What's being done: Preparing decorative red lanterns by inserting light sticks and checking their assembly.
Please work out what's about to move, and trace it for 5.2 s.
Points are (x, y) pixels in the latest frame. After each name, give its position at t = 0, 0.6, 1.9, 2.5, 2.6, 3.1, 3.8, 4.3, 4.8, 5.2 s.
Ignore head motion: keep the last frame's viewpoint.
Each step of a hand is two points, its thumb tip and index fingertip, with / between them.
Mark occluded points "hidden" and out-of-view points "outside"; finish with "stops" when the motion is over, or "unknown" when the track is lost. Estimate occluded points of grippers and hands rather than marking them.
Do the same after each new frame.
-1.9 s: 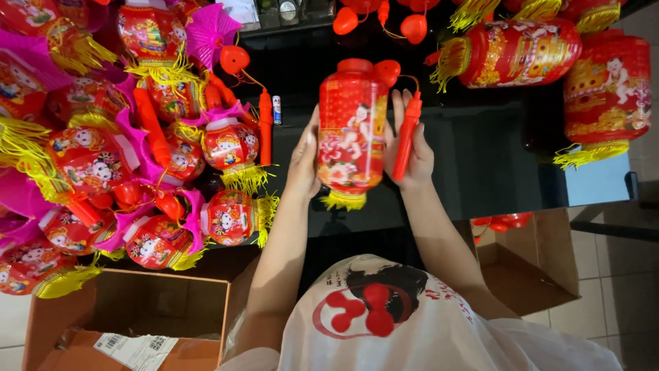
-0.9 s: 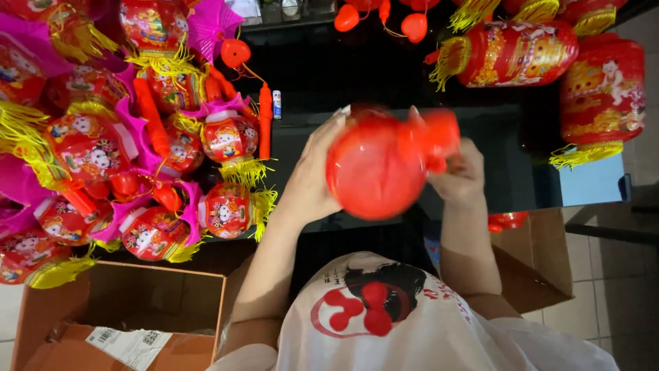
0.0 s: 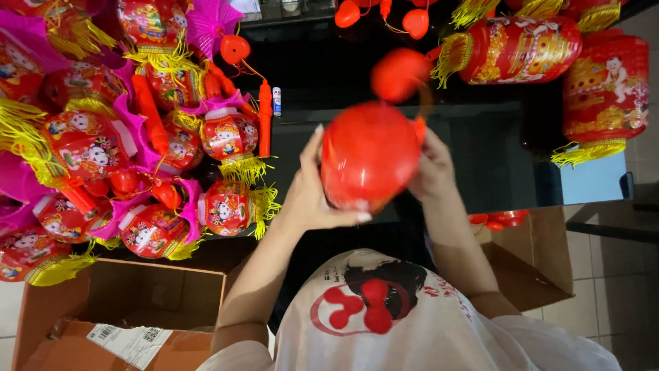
red cylindrical lantern with yellow tassel: (369, 157) (318, 146) (285, 133) stops
red plastic lantern handle stick: (419, 130) (385, 142) (382, 133) (381, 128) stops
left hand: (368, 217)/(324, 128) (330, 145)/(286, 132) (359, 119)/(359, 107) (353, 117)/(355, 107) (353, 117)/(354, 106) (353, 118)/(354, 107) (352, 118)/(353, 107) (350, 117)/(352, 105) stops
right hand: (408, 154)/(408, 126) (389, 122)/(372, 110) (398, 141)/(391, 127) (406, 135)/(406, 122) (405, 136)/(409, 121) (412, 134)/(411, 117) (413, 131)/(407, 119) (424, 131)/(409, 118) (405, 134)/(414, 115) (406, 134)/(408, 120)

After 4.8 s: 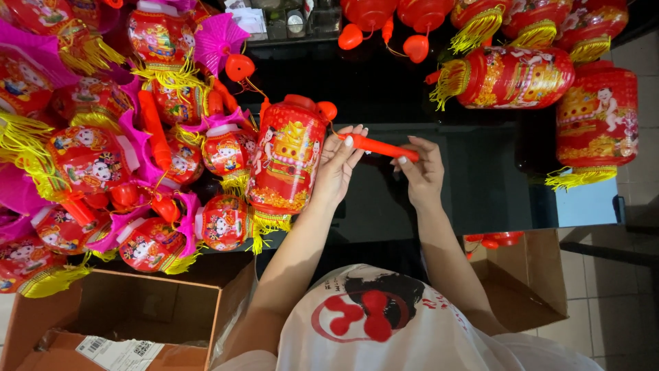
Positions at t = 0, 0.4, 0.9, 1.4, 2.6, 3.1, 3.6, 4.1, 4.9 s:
red plastic lantern handle stick: (380, 147) (380, 148) (381, 142) (342, 138) (362, 147) (385, 184) (375, 173) (355, 130) (365, 120)
blue and white battery: hidden hidden hidden hidden hidden (279, 123) (309, 99) (372, 94) (371, 94)
left hand: (349, 138)/(351, 127) (347, 138)/(350, 126) (350, 140)/(354, 132) (347, 138)/(344, 122) (366, 156)/(363, 141) (385, 191)/(388, 177) (375, 176)/(378, 161) (358, 135)/(357, 120) (344, 113)/(359, 107)
right hand: (403, 157)/(412, 139) (404, 157)/(407, 144) (391, 160)/(403, 154) (365, 147)/(372, 135) (370, 112)/(358, 100) (299, 116)/(281, 112) (315, 105)/(309, 94) (373, 101)/(379, 71) (367, 126)/(370, 108)

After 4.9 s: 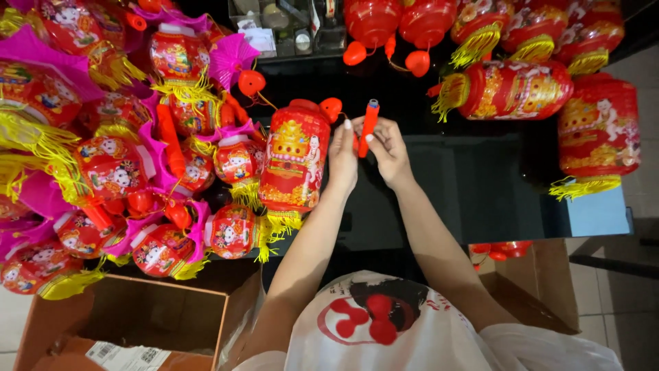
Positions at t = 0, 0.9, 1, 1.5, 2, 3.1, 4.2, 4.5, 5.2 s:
red plastic lantern handle stick: (368, 130) (380, 150) (379, 149) (372, 146) (374, 146) (374, 144) (374, 155) (377, 156) (368, 154)
blue and white battery: (373, 105) (364, 132) (363, 130) hidden hidden hidden hidden hidden hidden
left hand: (347, 123)/(361, 118) (347, 125)/(347, 111) (349, 125)/(349, 112) (360, 130)/(356, 113) (358, 131)/(358, 118) (368, 136)/(366, 119) (365, 138)/(366, 119) (364, 139)/(368, 120) (359, 137)/(363, 120)
right hand: (370, 136)/(372, 118) (380, 157)/(380, 141) (378, 157)/(380, 140) (372, 153)/(376, 142) (372, 155)/(379, 141) (374, 155)/(378, 146) (374, 152)/(374, 146) (381, 149)/(369, 150) (363, 158)/(367, 150)

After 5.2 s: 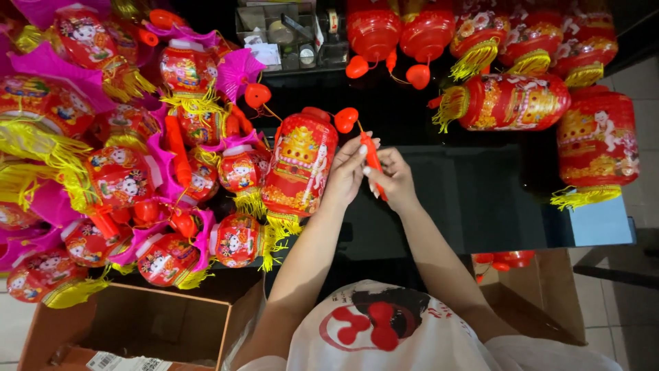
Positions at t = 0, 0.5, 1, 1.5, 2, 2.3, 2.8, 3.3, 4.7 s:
red cylindrical lantern with yellow tassel: (300, 164) (300, 164) (300, 164) (300, 164) (342, 153) (342, 146) (340, 144) (341, 146) (365, 175)
red plastic lantern handle stick: (373, 164) (378, 164) (373, 163) (394, 150) (406, 145) (408, 146) (402, 145) (400, 146) (411, 178)
left hand: (364, 147)/(368, 131) (367, 152)/(372, 135) (368, 148)/(367, 136) (394, 206)/(367, 155) (353, 168)/(317, 137) (321, 152)/(332, 146) (314, 152)/(332, 153) (318, 154)/(333, 152) (359, 209)/(332, 144)
right hand: (367, 168)/(371, 160) (385, 157)/(370, 167) (380, 159)/(368, 157) (400, 147)/(385, 145) (411, 140)/(393, 139) (417, 139)/(397, 139) (411, 139)/(390, 139) (409, 141)/(389, 142) (396, 183)/(400, 164)

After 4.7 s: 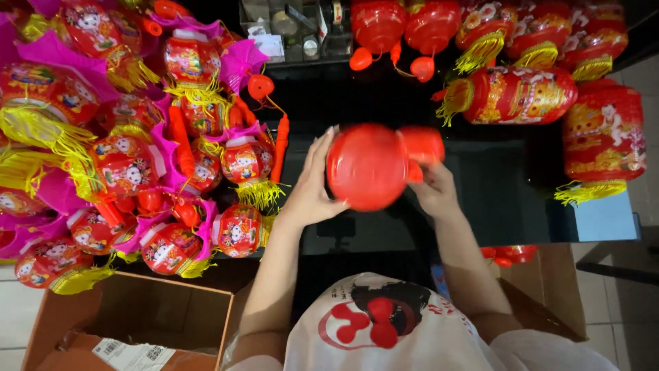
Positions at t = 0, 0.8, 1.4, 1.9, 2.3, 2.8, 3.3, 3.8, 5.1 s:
red cylindrical lantern with yellow tassel: (368, 167) (356, 203) (353, 164) (352, 159) (351, 155) (354, 169) (358, 200) (342, 158) (304, 148)
red plastic lantern handle stick: (414, 170) (407, 206) (401, 162) (398, 164) (402, 163) (403, 170) (405, 199) (412, 154) (385, 157)
left hand: (361, 200)/(334, 134) (349, 220)/(324, 193) (319, 164)/(327, 154) (329, 172)/(337, 158) (323, 158)/(348, 157) (357, 212)/(332, 140) (337, 232)/(350, 209) (350, 203)/(306, 134) (379, 142)/(388, 133)
right hand: (399, 176)/(402, 156) (399, 217)/(400, 199) (407, 155)/(394, 140) (397, 156)/(391, 144) (408, 150)/(391, 143) (402, 174)/(403, 157) (399, 231)/(401, 219) (404, 168)/(404, 137) (387, 152)/(376, 160)

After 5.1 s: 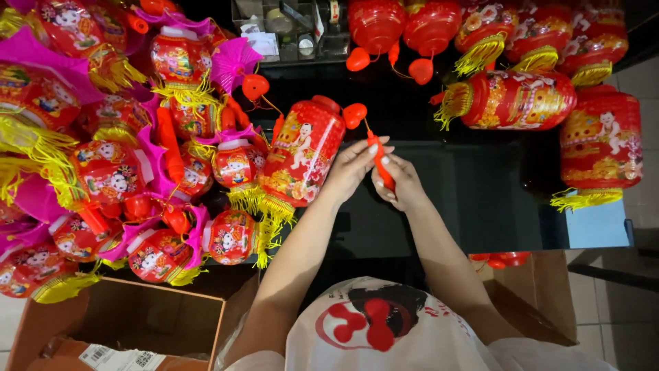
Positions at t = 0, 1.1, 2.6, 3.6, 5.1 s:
red plastic lantern handle stick: (381, 162) (381, 156) (380, 156) (376, 160) (343, 194)
left hand: (375, 147)/(385, 137) (359, 144)/(365, 134) (354, 141)/(362, 130) (350, 137)/(360, 128) (333, 133)/(349, 124)
right hand: (383, 157)/(372, 164) (391, 168)/(394, 161) (391, 170)/(398, 159) (382, 175)/(392, 167) (349, 212)/(332, 212)

